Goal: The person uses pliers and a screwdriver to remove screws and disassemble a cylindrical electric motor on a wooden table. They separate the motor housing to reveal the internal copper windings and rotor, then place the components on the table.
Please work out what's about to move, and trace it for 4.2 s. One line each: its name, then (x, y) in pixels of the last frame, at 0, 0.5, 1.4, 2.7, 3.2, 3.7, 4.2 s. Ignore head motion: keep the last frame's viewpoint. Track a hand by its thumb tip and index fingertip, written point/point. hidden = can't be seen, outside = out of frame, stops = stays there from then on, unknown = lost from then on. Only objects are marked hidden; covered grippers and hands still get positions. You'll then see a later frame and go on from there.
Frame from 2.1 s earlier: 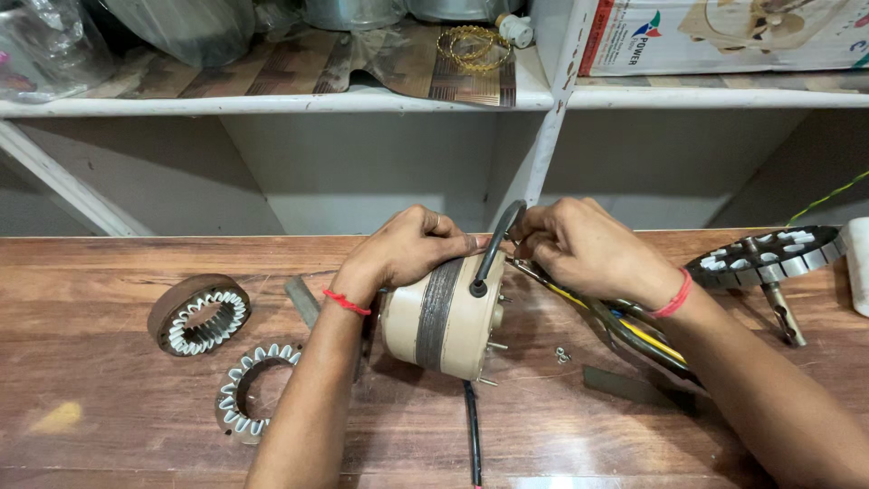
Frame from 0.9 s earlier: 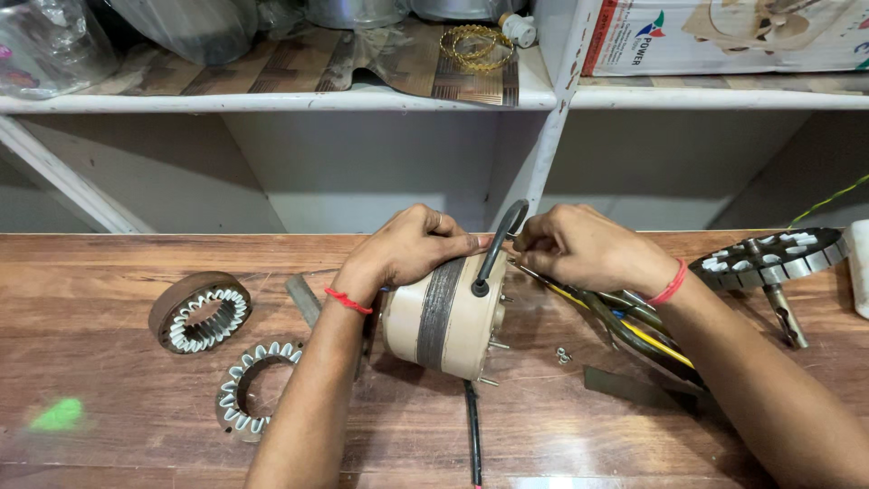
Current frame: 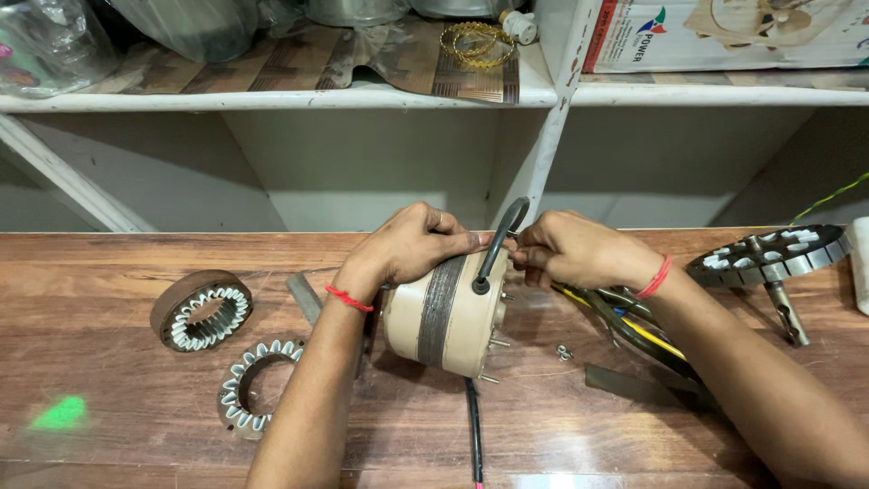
right hand: (515, 258)/(531, 272) (512, 247)/(534, 267) (528, 272)/(536, 267) (524, 274)/(542, 267) (523, 269)/(541, 267) (520, 274)/(542, 262) (524, 277)/(534, 262)

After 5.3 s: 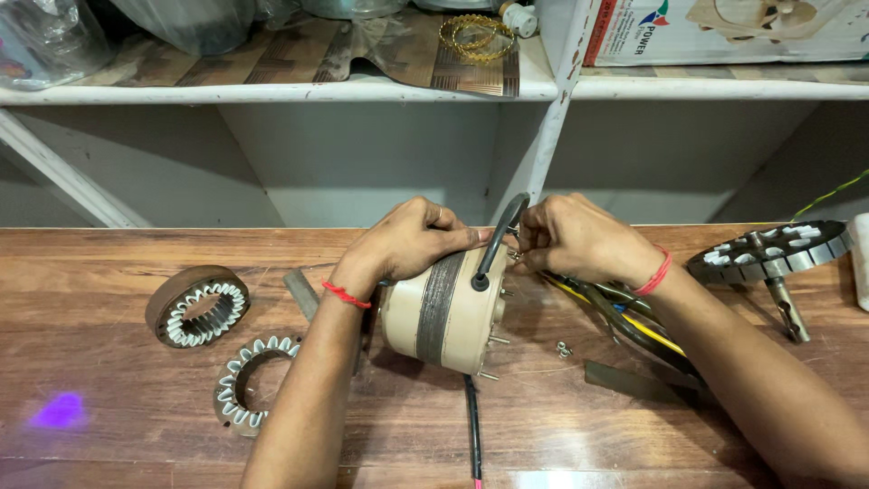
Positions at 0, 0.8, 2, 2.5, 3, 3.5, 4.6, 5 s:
small metal nut: (519, 255) (517, 255) (519, 257) (519, 257) (519, 256) hidden (545, 333) (545, 333)
right hand: (518, 270)/(537, 256) (519, 270)/(536, 261) (518, 273)/(534, 261) (525, 270)/(531, 257) (522, 264)/(535, 262) (549, 277)/(545, 281) (525, 254)/(517, 245) (523, 268)/(528, 258)

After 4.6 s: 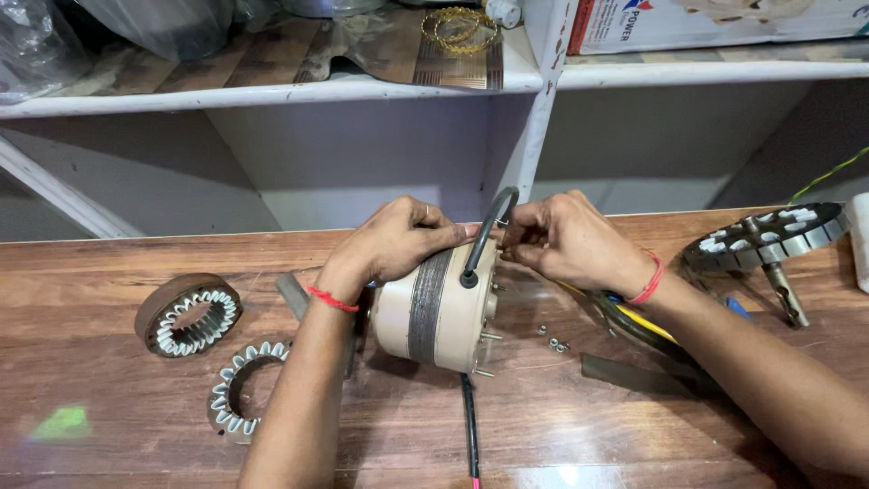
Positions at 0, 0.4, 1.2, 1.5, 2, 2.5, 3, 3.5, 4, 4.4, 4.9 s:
beige cylindrical electric motor: (433, 304) (432, 305) (438, 299) (434, 298) (431, 296) (431, 295) (427, 282) (427, 281) (426, 281) (429, 282) (431, 286)
metal pliers with olive handles: (611, 307) (611, 307) (611, 307) (585, 291) (606, 293) (598, 293) (580, 328) (568, 328) (572, 316) (573, 317) (579, 314)
left hand: (469, 235)/(453, 246) (471, 235)/(453, 247) (474, 230)/(443, 248) (471, 228)/(437, 251) (510, 251)/(463, 198) (497, 255)/(448, 246) (453, 236)/(434, 222) (451, 234)/(436, 222) (449, 237)/(436, 222) (454, 236)/(439, 221) (461, 240)/(445, 229)
right hand: (516, 249)/(508, 241) (515, 263)/(520, 253) (564, 297)/(561, 289) (612, 323)/(595, 283) (609, 327)/(615, 296) (617, 315)/(629, 294) (612, 338)/(579, 331) (617, 343)/(586, 333) (619, 327)/(590, 318) (617, 324)/(581, 319) (600, 342)/(563, 277)

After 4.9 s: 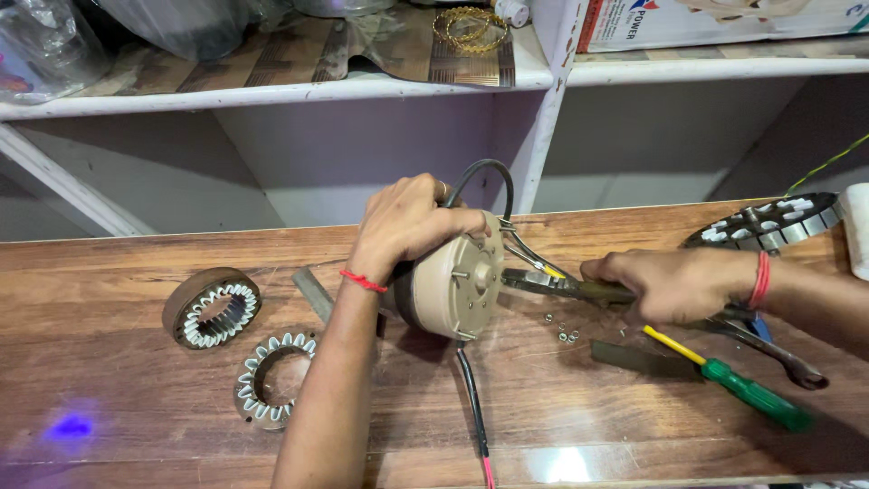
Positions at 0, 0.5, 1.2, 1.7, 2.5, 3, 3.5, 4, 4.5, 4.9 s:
metal pliers with olive handles: (597, 292) (631, 273) (626, 296) stops
yellow screwdriver with green handle: (675, 346) (675, 346) (675, 346) (664, 396) (722, 297) (712, 296) stops
left hand: (478, 230)/(460, 221) (470, 226)/(456, 210) (480, 226)/(457, 216) (490, 227)/(451, 224) (479, 227)/(456, 215) (480, 226)/(448, 220) (495, 228)/(450, 221) stops
right hand: (610, 329)/(573, 268) (653, 308)/(646, 277) (543, 265)/(558, 248) (564, 322)/(576, 307) (646, 258)/(640, 242) (512, 272)/(523, 278) (517, 295)/(517, 284) (516, 303)/(521, 284) (512, 310)/(515, 297) (515, 286)/(529, 284)

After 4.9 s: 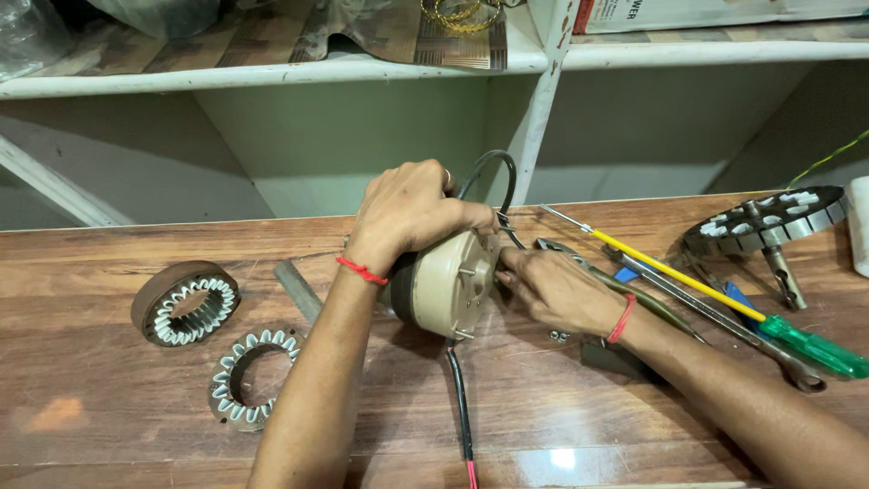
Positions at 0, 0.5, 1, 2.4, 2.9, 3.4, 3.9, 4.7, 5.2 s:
beige cylindrical electric motor: (443, 277) (438, 266) (425, 262) (436, 267) stops
metal pliers with olive handles: (604, 280) (604, 280) (604, 280) (597, 306) (590, 301) (587, 281) (612, 269) (605, 277) (605, 277)
left hand: (486, 224)/(444, 217) (475, 211)/(430, 208) (451, 207)/(414, 208) (465, 217)/(428, 212) (467, 217)/(431, 215) (468, 217)/(429, 213) (466, 217)/(429, 213) (469, 215)/(428, 212) (460, 212)/(430, 206)
right hand: (505, 279)/(520, 277) (498, 262)/(504, 266) (525, 284)/(517, 270) (660, 342)/(614, 332) (636, 336)/(611, 334) (643, 318)/(626, 283) (629, 316)/(616, 264) (500, 270)/(505, 267) (500, 270)/(511, 273)

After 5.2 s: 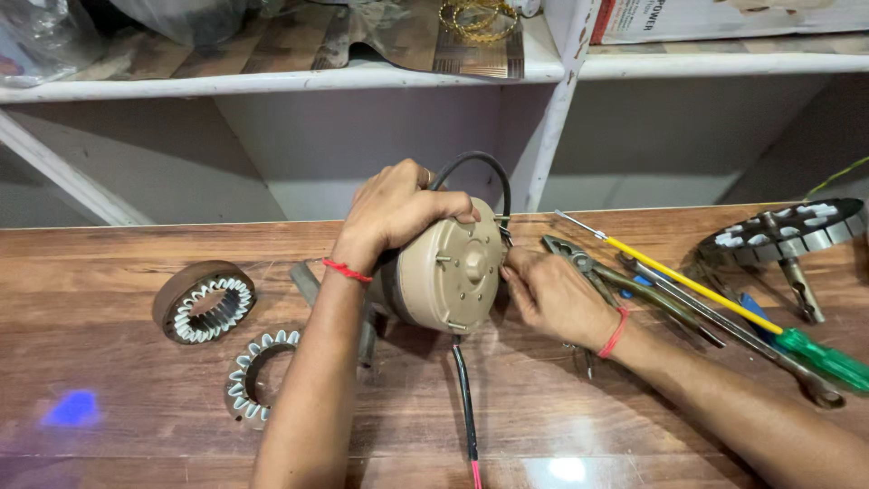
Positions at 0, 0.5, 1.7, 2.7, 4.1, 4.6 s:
beige cylindrical electric motor: (440, 268) (432, 263) (437, 266) (441, 267) (438, 269) (458, 285)
left hand: (467, 216)/(438, 210) (455, 209)/(437, 208) (461, 214)/(447, 206) (466, 216)/(439, 206) (471, 214)/(436, 218) (521, 255)/(444, 245)
right hand: (507, 274)/(517, 277) (498, 272)/(511, 273) (534, 282)/(517, 266) (521, 273)/(516, 265) (509, 268)/(526, 275) (521, 287)/(507, 259)

